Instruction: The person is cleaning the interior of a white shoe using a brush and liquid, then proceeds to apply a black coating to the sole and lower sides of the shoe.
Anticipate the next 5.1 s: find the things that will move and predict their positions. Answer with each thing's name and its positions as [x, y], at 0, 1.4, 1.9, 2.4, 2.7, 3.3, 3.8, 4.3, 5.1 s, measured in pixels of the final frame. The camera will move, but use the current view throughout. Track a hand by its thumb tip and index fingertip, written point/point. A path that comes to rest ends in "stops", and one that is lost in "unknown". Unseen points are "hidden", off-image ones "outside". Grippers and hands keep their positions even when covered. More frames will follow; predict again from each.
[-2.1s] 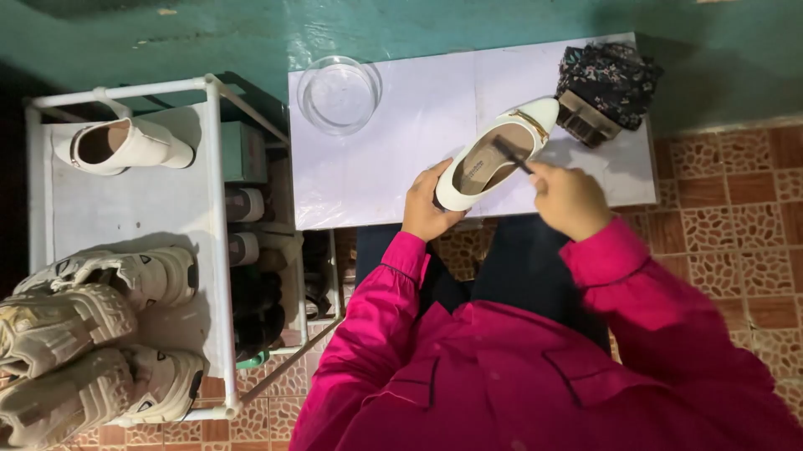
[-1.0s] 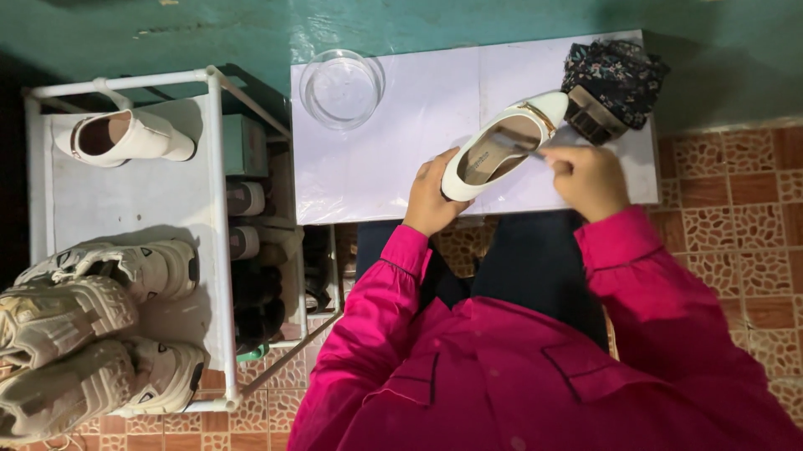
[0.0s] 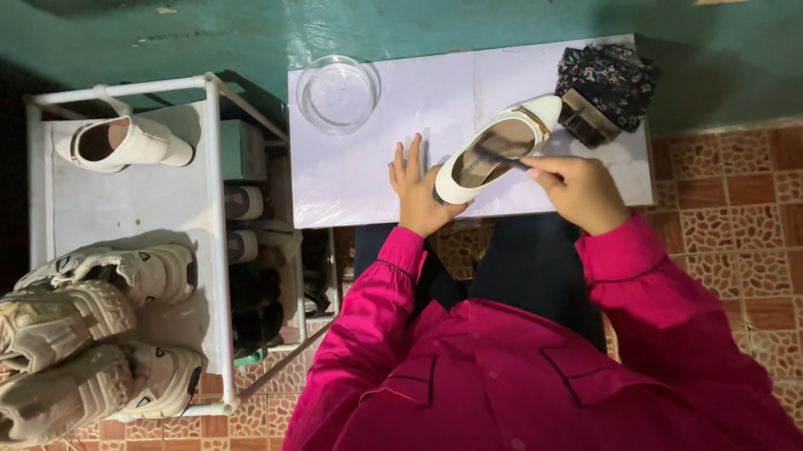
thin black long-handled brush: [507, 159] [508, 159] [506, 156] [513, 153] [524, 154] [518, 158] [498, 161] [508, 149] [524, 149]
right hand: [533, 175]/[525, 160] [534, 175]/[528, 163] [539, 171]/[528, 163] [537, 163]/[531, 151] [566, 152]/[548, 154] [547, 147]/[538, 145] [527, 157]/[519, 152] [546, 146]/[539, 142] [558, 160]/[549, 150]

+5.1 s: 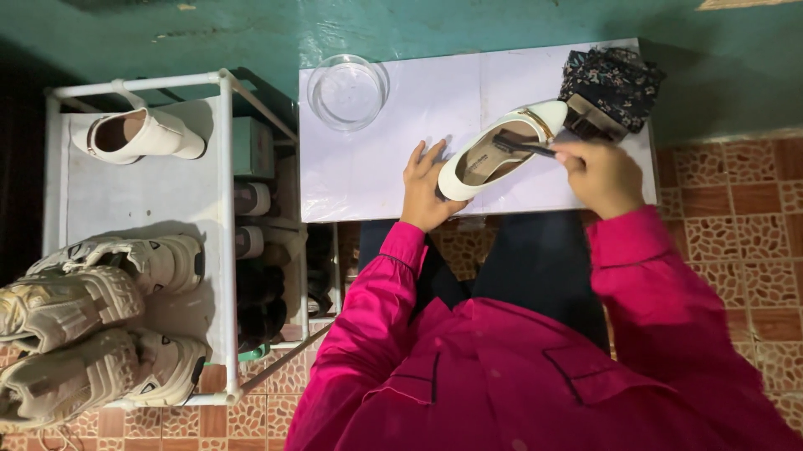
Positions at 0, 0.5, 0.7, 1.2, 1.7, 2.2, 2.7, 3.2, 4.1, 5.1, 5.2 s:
thin black long-handled brush: [529, 147] [514, 156] [520, 152] [521, 157] [518, 152] [534, 140] [524, 146] [512, 138] [521, 127] [508, 141] [527, 134]
left hand: [473, 197]/[458, 164] [475, 213]/[462, 175] [476, 217]/[464, 177] [477, 216]/[463, 179] [479, 217]/[464, 181] [479, 218]/[465, 182] [480, 230]/[467, 191] [485, 229]/[471, 182] [484, 223]/[470, 185] stops
right hand: [563, 158]/[554, 148] [544, 181]/[529, 165] [549, 177]/[535, 163] [557, 176]/[539, 157] [551, 175]/[535, 160] [559, 165]/[544, 153] [551, 174]/[534, 155] [537, 163]/[522, 145] [538, 155]/[527, 145] [527, 162]/[520, 154] [536, 150]/[539, 142]

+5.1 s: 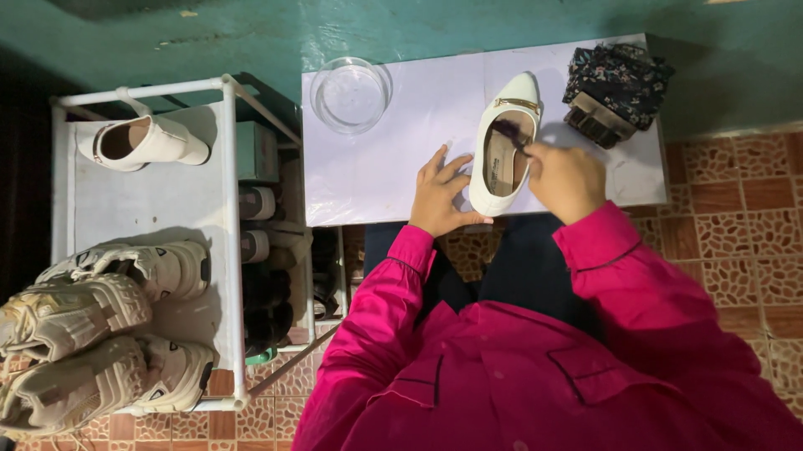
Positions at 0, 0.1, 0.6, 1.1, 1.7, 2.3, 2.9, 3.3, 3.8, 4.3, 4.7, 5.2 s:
thin black long-handled brush: [514, 139] [534, 132] [533, 131] [533, 132] [531, 149] [545, 136] [537, 144] [545, 134] [538, 135] [549, 135] [536, 139] [523, 140]
right hand: [534, 161]/[527, 152] [544, 148]/[546, 139] [539, 151]/[532, 147] [538, 153]/[530, 148] [538, 163]/[528, 164] [552, 148]/[551, 133] [555, 155]/[549, 140] [562, 148]/[560, 134] [560, 146]/[560, 136] [561, 153]/[562, 134] [553, 169]/[535, 157] [548, 159]/[539, 147]

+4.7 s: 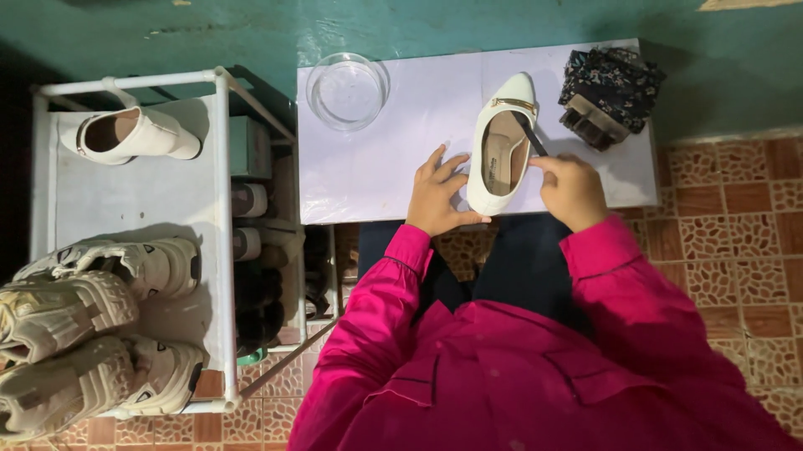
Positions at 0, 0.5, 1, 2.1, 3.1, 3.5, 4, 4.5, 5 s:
thin black long-handled brush: [533, 140] [520, 141] [518, 143] [526, 152] [577, 152] [546, 161] [605, 118] [584, 75] [594, 76]
left hand: [489, 220]/[473, 185] [494, 221]/[476, 179] [484, 211]/[473, 171] [478, 206]/[469, 166] [472, 204]/[474, 172] [469, 204]/[477, 175] [478, 208]/[464, 167] [479, 212]/[462, 178] [472, 205]/[457, 170]
right hand: [550, 171]/[532, 158] [545, 161]/[537, 149] [542, 162]/[531, 147] [548, 170]/[537, 155] [610, 172]/[602, 158] [575, 174]/[564, 163] [627, 143]/[618, 128] [604, 114]/[594, 91] [589, 125]/[596, 108]

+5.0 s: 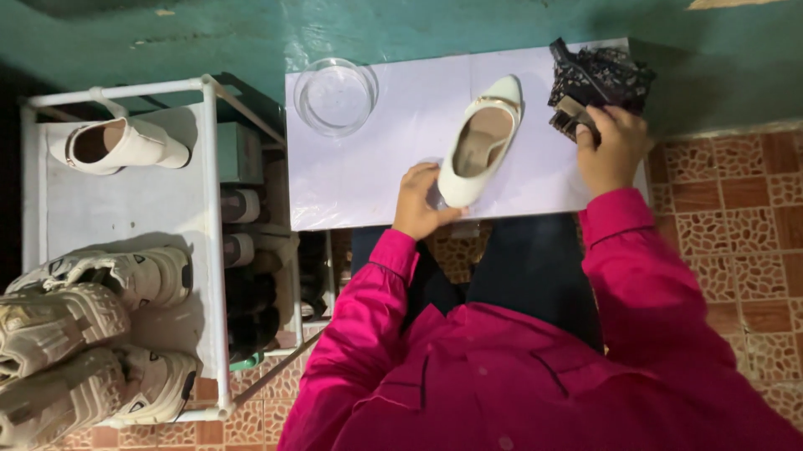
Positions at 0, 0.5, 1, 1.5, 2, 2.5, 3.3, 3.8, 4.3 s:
white heeled shoe with gold buckle: [482, 143] [462, 129] [462, 128] [479, 141] [463, 174] [461, 186] [465, 179] stops
wooden block shoe brush: [575, 120] [570, 134] [556, 143] [508, 102] [311, 95] [301, 93] [297, 80] [318, 84] [323, 79]
left hand: [463, 210]/[447, 176] [445, 191]/[431, 160] [448, 190]/[430, 161] [462, 211]/[448, 172] stops
right hand: [582, 127]/[588, 110] [571, 147]/[588, 129] [564, 158]/[574, 146] [531, 107]/[552, 76] [340, 92]/[334, 85] [342, 95]/[326, 84] [337, 84]/[330, 65] [360, 93]/[358, 71] [362, 88]/[362, 61]

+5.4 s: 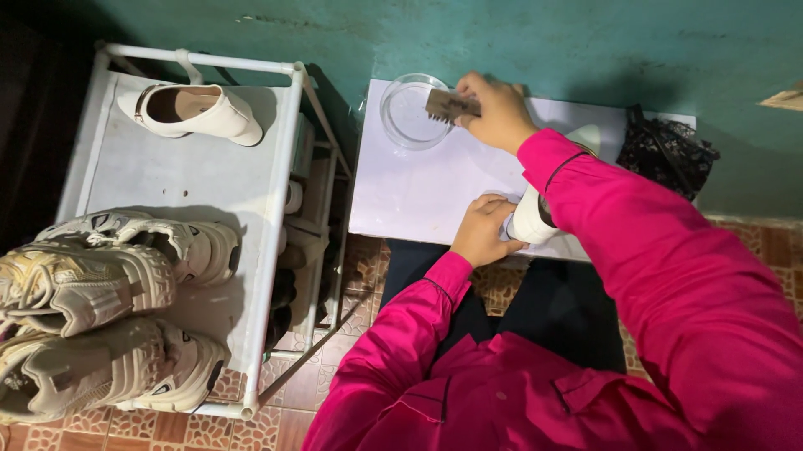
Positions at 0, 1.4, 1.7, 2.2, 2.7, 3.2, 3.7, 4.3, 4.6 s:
white heeled shoe with gold buckle: [532, 215] [535, 213] [535, 213] [536, 211] [533, 212] [545, 211] [573, 194] [569, 184] [567, 183]
wooden block shoe brush: [450, 106] [443, 119] [442, 113] [444, 118] [443, 123] [464, 106] [635, 156] [666, 212] [655, 222]
left hand: [528, 246]/[522, 208] [528, 247]/[522, 211] [529, 247]/[522, 210] [529, 248]/[522, 210] [527, 247]/[520, 211] [529, 248]/[521, 211] [542, 252]/[538, 197] [550, 226]/[522, 205] [526, 219]/[509, 194]
right hand: [458, 121]/[458, 93] [464, 121]/[442, 93] [462, 117]/[443, 88] [466, 119]/[440, 95] [463, 125]/[441, 99] [474, 119]/[472, 79] [643, 173]/[678, 141] [669, 220]/[695, 203] [661, 232]/[686, 213]

